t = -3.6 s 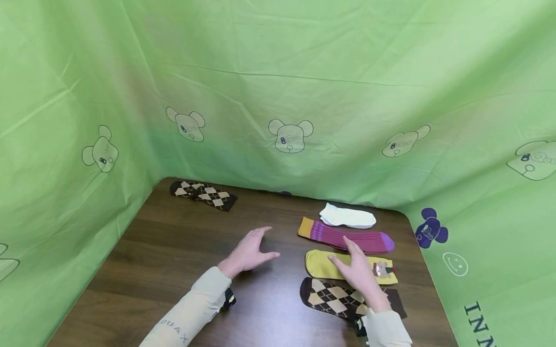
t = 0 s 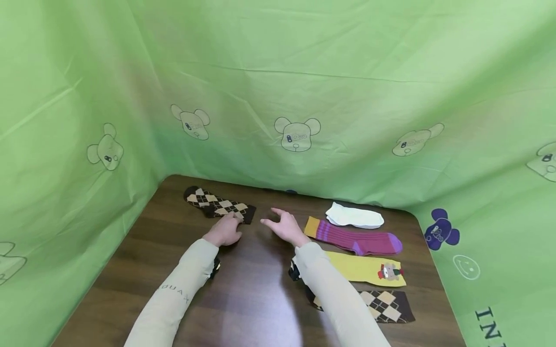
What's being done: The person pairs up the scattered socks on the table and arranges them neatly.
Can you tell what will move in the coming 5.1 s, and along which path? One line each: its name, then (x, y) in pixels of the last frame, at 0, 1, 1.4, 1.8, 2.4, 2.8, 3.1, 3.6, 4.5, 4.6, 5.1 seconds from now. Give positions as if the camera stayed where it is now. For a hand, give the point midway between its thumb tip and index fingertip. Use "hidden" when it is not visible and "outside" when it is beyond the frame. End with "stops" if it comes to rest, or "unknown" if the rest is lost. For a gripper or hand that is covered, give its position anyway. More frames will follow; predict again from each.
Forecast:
brown argyle sock: (219, 205) (227, 215) (226, 214) (228, 220) (227, 230) (226, 240) stops
left hand: (246, 228) (214, 202) (212, 216) (214, 223) (215, 235) (214, 247) (210, 239) (199, 230) (194, 240) (193, 240) (198, 236)
right hand: (272, 214) (264, 217) (260, 223) (261, 229) (263, 238) (266, 244) (265, 243) (263, 234) (263, 242) stops

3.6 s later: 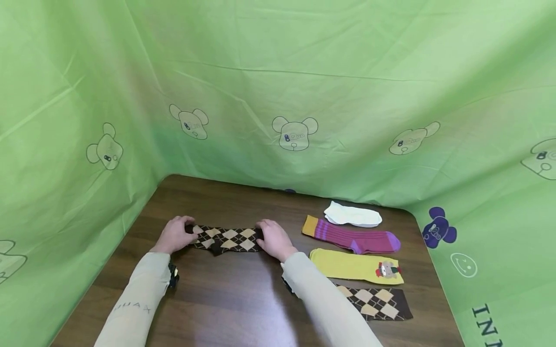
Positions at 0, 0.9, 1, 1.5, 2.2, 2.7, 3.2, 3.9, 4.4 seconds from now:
brown argyle sock: (223, 239) (222, 240) (222, 240) (225, 240) (235, 234) (243, 232) (251, 231) (264, 231) (277, 232)
left hand: (198, 229) (193, 239) (193, 239) (198, 235) (210, 222) (216, 223) (217, 226) (227, 230) (239, 229)
right hand: (261, 233) (261, 240) (262, 241) (264, 240) (273, 232) (286, 228) (297, 224) (313, 223) (326, 225)

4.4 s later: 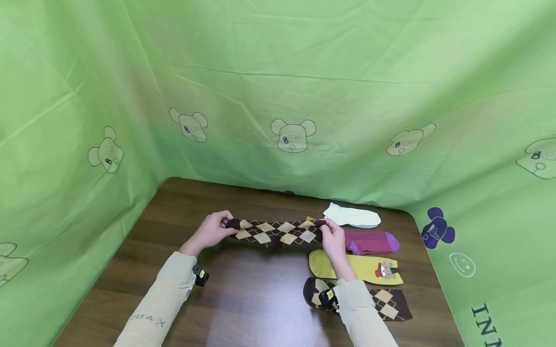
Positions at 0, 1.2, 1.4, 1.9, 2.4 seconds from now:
brown argyle sock: (276, 233) (311, 243) (320, 246) (333, 253) (346, 262)
left hand: (239, 230) (270, 241) (278, 244) (290, 253) (301, 261)
right hand: (325, 226) (365, 235) (374, 238) (387, 247) (401, 255)

